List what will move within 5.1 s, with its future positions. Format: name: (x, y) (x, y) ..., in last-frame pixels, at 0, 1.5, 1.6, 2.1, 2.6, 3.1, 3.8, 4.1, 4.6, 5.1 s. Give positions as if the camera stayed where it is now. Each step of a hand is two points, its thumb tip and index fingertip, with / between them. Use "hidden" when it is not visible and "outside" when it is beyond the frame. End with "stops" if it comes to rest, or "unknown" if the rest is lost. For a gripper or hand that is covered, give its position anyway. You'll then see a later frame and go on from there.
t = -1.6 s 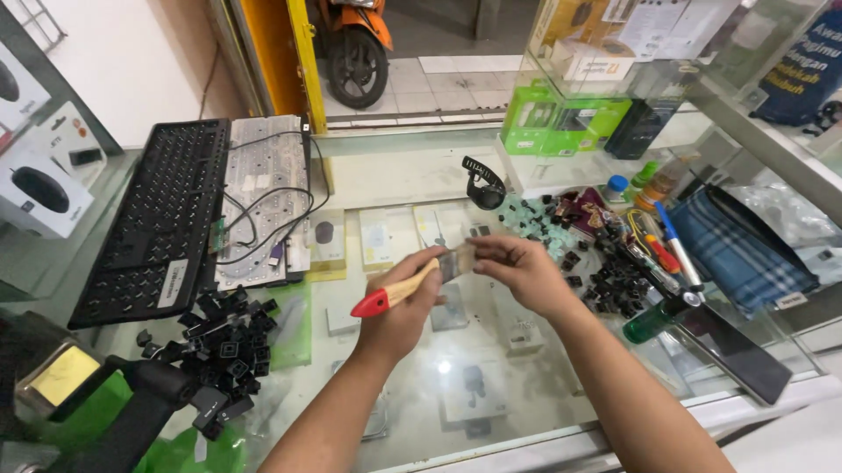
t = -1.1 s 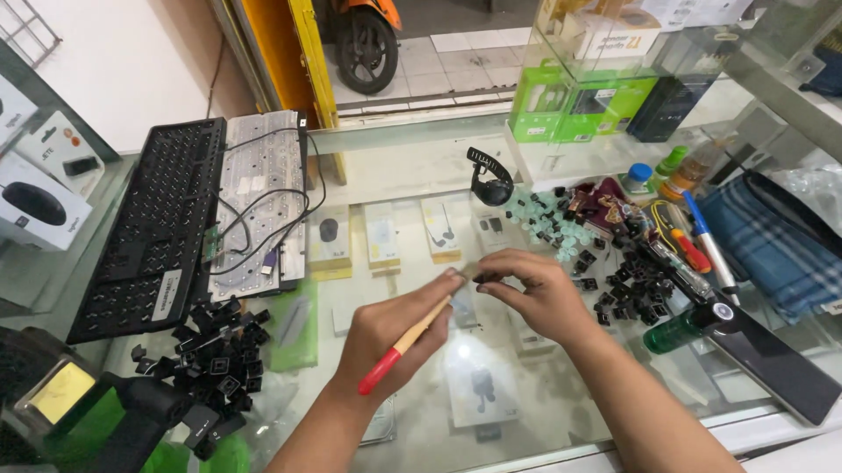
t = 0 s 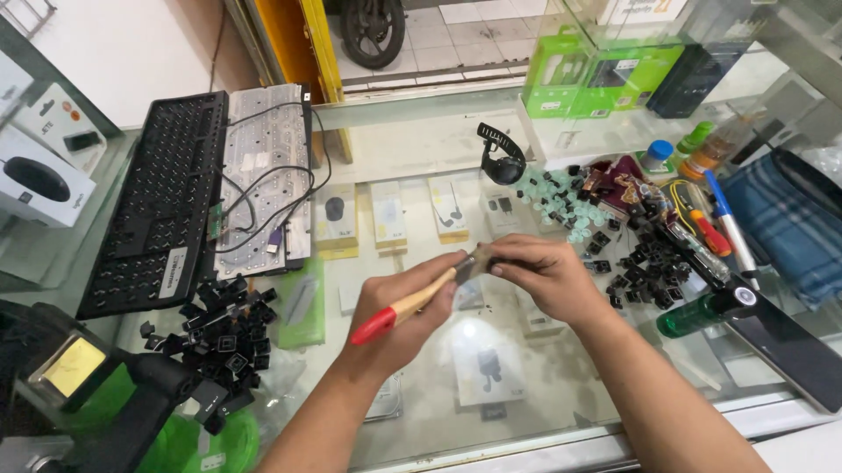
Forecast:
wooden paintbrush with red handle tip: (421, 297) (423, 285) (440, 293) (427, 257) (440, 271) (415, 264) (413, 269) (423, 284) (410, 293) (404, 296)
black keycap: (491, 264) (477, 267) (481, 272) (477, 243) hidden hidden hidden hidden hidden hidden
black keycap: hidden hidden hidden hidden hidden hidden hidden (495, 247) (474, 264) (473, 266)
left hand: (447, 289)/(460, 260) (447, 284)/(460, 258) (458, 286)/(468, 259) (420, 265)/(429, 217) (438, 270)/(446, 240) (419, 258)/(425, 227) (423, 261)/(430, 234) (445, 276)/(455, 245) (438, 275)/(443, 247) (432, 277)/(433, 250)
right hand: (491, 263)/(481, 242) (489, 278)/(487, 211) (490, 280)/(488, 209) (479, 258)/(477, 244) (201, 319)/(181, 306) (503, 271)/(513, 267) (601, 241)/(597, 234) (504, 247)/(491, 238) (476, 264)/(464, 250) (471, 264)/(459, 251)

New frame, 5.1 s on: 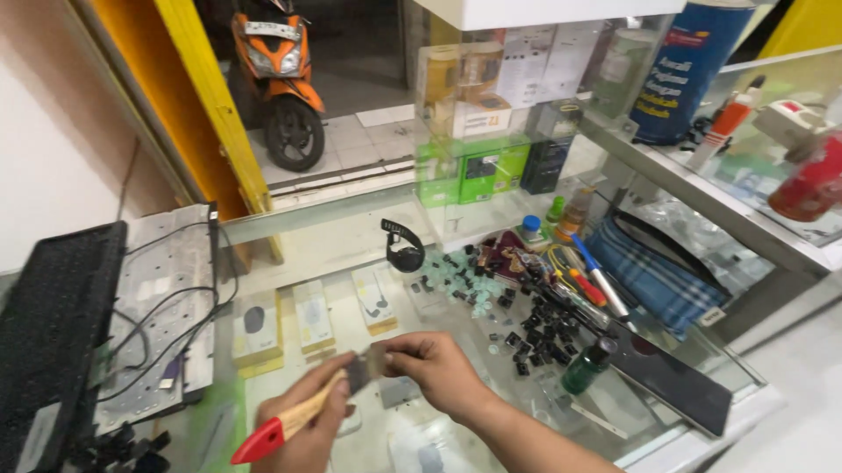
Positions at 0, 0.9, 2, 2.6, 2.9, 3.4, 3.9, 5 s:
wooden paintbrush with red handle tip: (312, 407) (326, 400) (325, 407) (344, 422) (344, 425) (334, 422) (316, 432) (328, 422)
black keycap: (385, 359) (388, 352) (398, 355) (388, 352) (388, 351) (395, 348) (392, 349) (405, 343)
left hand: (339, 380)/(339, 352) (341, 385)/(353, 357) (342, 386)/(352, 354) (359, 409)/(369, 393) (362, 412)/(375, 385) (353, 406)/(367, 381) (341, 402)/(346, 370) (351, 409)/(368, 386)
right hand: (384, 357)/(371, 346) (386, 352)/(374, 339) (390, 358)/(391, 314) (395, 353)/(401, 306) (398, 353)/(401, 307) (403, 350)/(406, 307) (397, 361)/(385, 339) (410, 350)/(404, 332)

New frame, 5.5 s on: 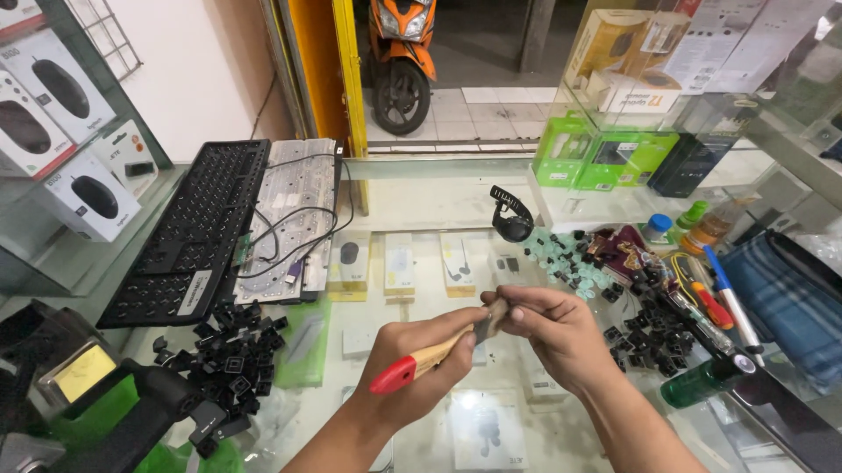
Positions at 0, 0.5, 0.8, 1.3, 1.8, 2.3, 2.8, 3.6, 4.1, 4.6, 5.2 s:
wooden paintbrush with red handle tip: (441, 349) (443, 330) (455, 321) (436, 292) (440, 292) (413, 304) (416, 306) (422, 316) stops
black keycap: (507, 309) (519, 304) (528, 289) (444, 333) hidden hidden hidden hidden hidden hidden hidden
left hand: (466, 339)/(481, 312) (467, 333)/(484, 307) (465, 326)/(487, 295) (431, 297)/(438, 249) (431, 294)/(445, 258) (424, 292)/(433, 265) (432, 294)/(443, 270) (444, 307)/(458, 285) (451, 316)/(465, 296) stops
right hand: (512, 316)/(501, 290) (524, 309)/(511, 290) (531, 292)/(522, 274) (459, 353)/(446, 314) (198, 352)/(167, 347) (619, 319)/(610, 295) (608, 331)/(608, 317) (485, 301)/(471, 279) (489, 292)/(471, 284) (487, 297)/(474, 283) (487, 305)/(477, 285)

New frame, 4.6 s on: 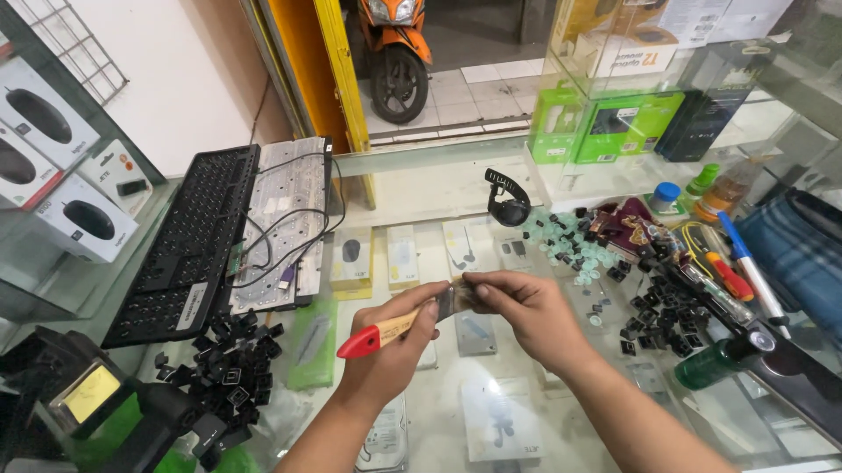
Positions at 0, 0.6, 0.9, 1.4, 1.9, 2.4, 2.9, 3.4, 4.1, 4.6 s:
black keycap: (472, 290) (476, 294) (475, 295) (476, 296) (477, 298) (478, 297) (480, 294) (478, 289) (480, 294) (491, 288)
left hand: (432, 309)/(444, 288) (435, 310)/(450, 291) (436, 312)/(451, 296) (432, 317)/(449, 297) (432, 312)/(448, 292) (422, 304)/(438, 280) (429, 314)/(441, 290) (423, 309)/(437, 286) (435, 318)/(453, 310) (439, 323)/(460, 313)
right hand: (478, 291)/(465, 277) (480, 299)/(468, 279) (480, 300)/(467, 282) (483, 302)/(470, 282) (480, 301)/(470, 283) (481, 301)/(469, 282) (482, 299)/(470, 279) (483, 298)/(471, 270) (487, 299)/(501, 236) (496, 294)/(500, 253)

